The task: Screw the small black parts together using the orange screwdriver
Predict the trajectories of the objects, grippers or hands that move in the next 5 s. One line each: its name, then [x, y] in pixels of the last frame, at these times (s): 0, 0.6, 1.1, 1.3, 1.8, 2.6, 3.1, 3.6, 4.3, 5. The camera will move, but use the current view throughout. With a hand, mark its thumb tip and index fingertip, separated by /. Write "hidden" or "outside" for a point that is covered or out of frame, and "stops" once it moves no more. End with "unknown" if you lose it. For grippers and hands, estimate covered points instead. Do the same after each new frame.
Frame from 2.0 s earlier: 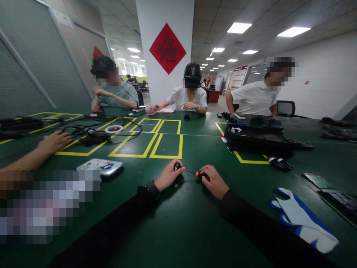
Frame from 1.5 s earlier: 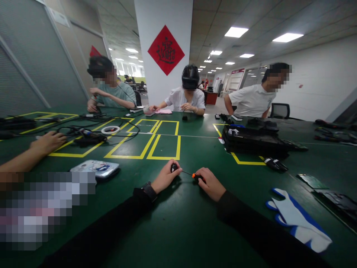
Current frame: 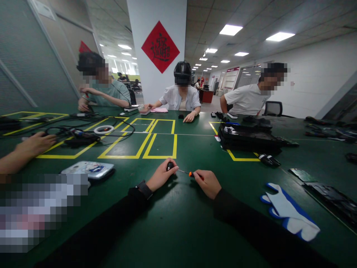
right hand: [195, 174]/[193, 179] [195, 173]/[192, 179] [195, 172]/[191, 175] [196, 173]/[192, 175] [193, 176]/[192, 171] [193, 176]/[193, 176] [194, 175]/[193, 176] [193, 178]/[193, 174] [194, 177]/[192, 172] [195, 176]/[192, 171]

